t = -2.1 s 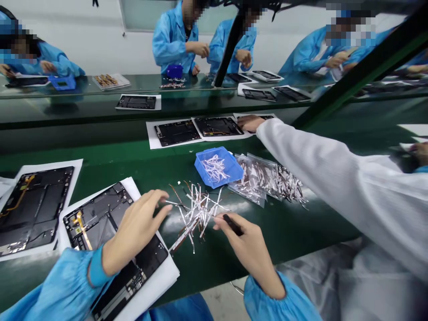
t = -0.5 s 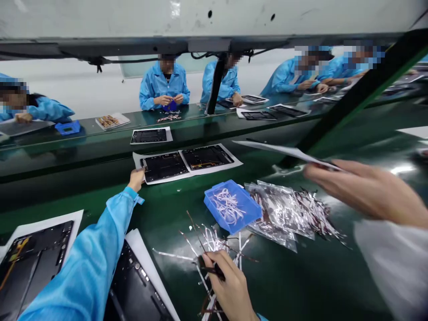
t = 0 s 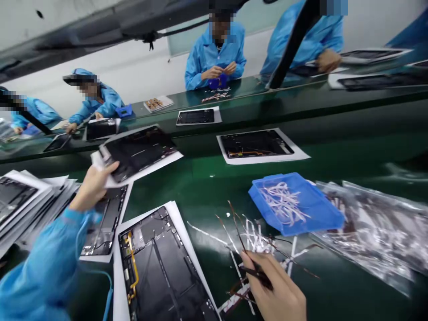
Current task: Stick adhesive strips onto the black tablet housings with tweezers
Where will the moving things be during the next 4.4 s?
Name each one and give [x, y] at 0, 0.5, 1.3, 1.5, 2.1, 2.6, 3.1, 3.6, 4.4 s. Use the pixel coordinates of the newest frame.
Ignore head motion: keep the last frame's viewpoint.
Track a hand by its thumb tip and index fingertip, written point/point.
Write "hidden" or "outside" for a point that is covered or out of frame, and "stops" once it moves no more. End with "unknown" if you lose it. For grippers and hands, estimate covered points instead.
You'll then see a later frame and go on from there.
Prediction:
black tweezers: [257, 275] [251, 279] [191, 311] [183, 300] [190, 287] [189, 297] [159, 296] stops
black tablet housing on white sheet: [138, 152] [89, 224] [94, 221] stops
thin copper-colored adhesive strip: [239, 235] [230, 236] [142, 274] [145, 270] [155, 264] [166, 276] [144, 276] [148, 277] [149, 275]
left hand: [120, 159]/[120, 158] [62, 261]/[65, 253] [152, 276]/[160, 290] [155, 279]/[162, 294] [157, 287]/[165, 295] outside/[159, 307] [122, 320]/outside [132, 319]/outside [133, 318]/outside
right hand: [245, 259]/[241, 255] [237, 264]/[235, 264] [180, 301]/[164, 314] [163, 303]/[165, 302] [168, 294]/[173, 297] [171, 300]/[175, 300] [141, 299]/[149, 292] [138, 301]/[147, 304] [139, 302]/[145, 304]

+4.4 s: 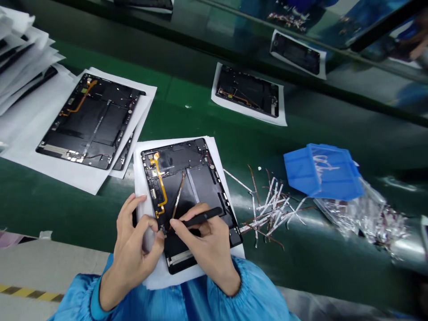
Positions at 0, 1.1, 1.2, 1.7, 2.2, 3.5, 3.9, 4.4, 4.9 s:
black tweezers: [199, 218] [199, 218] [200, 218] [217, 221] [216, 205] [176, 236] [176, 235] [175, 235] [175, 240]
thin copper-colored adhesive strip: [178, 198] [178, 197] [177, 197] [140, 255] [140, 259] [155, 255] [155, 254] [151, 255] [149, 257]
left hand: [155, 228]/[155, 233] [155, 227]/[154, 233] [155, 227]/[155, 233] [153, 238]/[162, 230] [134, 284]/[143, 265] [149, 258]/[148, 265] [148, 261]/[146, 268] [144, 263]/[143, 270] [143, 262]/[141, 268]
right hand: [174, 219]/[182, 222] [172, 221]/[181, 222] [172, 220]/[181, 221] [182, 216]/[190, 218] [186, 198]/[185, 200] [162, 238]/[168, 228] [164, 234]/[167, 233] [164, 236]/[166, 233] [160, 240]/[165, 231]

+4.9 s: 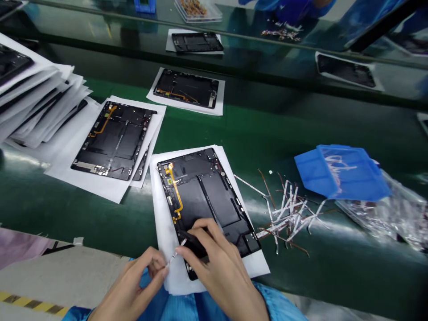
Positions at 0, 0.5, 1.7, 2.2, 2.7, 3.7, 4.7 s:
black tweezers: [194, 243] [234, 302] [222, 272] [223, 289] outside [221, 232] [211, 190]
thin copper-colored adhesive strip: [170, 261] [174, 263] [186, 263] [186, 263] [185, 253] [184, 234] [190, 213]
left hand: [164, 266]/[162, 273] [170, 269]/[175, 258] [184, 259]/[197, 254] [181, 259]/[191, 255] [181, 239]/[196, 234] [166, 296]/[168, 192] [170, 291]/[183, 236]
right hand: [180, 244]/[184, 235] [195, 276]/[194, 284] [198, 258]/[193, 263] [199, 261]/[187, 260] [405, 237]/[388, 238] [202, 220]/[193, 225] [190, 189]/[191, 189]

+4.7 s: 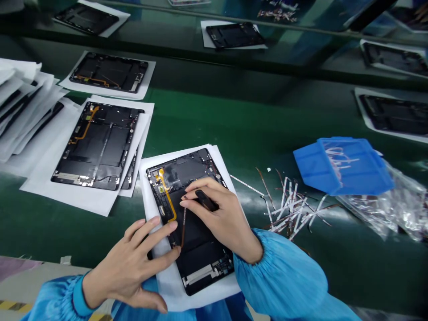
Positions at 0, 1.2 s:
black tweezers: [204, 200] [193, 195]
left hand: [166, 312]/[178, 248] [172, 275]/[185, 242]
right hand: [182, 199]/[183, 200] [181, 192]/[179, 192]

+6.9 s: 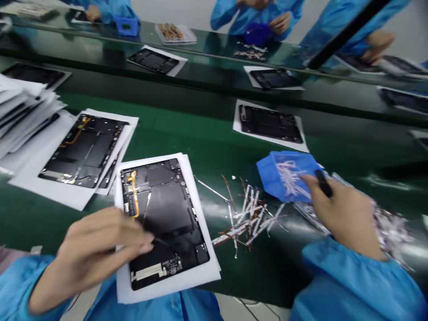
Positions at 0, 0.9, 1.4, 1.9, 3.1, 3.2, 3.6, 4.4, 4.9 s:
black tweezers: [323, 183] [200, 237] [199, 237] [198, 238] [171, 212] [172, 210] [185, 281] [188, 316] [181, 311]
thin copper-colored adhesive strip: [146, 210] [143, 230] [143, 227] [143, 227] [142, 221] [142, 221] [143, 217] stops
right hand: [309, 176]/[304, 189] [195, 226]/[186, 206] [195, 227]/[187, 206] [195, 227]/[187, 205] [182, 204]/[157, 192] [180, 201]/[156, 190] [186, 253]/[167, 241] [188, 283]/[173, 265] [177, 276]/[169, 258]

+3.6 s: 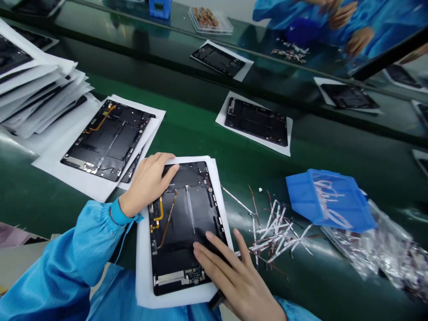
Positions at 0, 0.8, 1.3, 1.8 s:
black tweezers: [217, 299] outside outside outside
right hand: [216, 266]/[194, 250] [217, 300]/[198, 275] [208, 292]/[196, 269] [220, 301]/[208, 278]

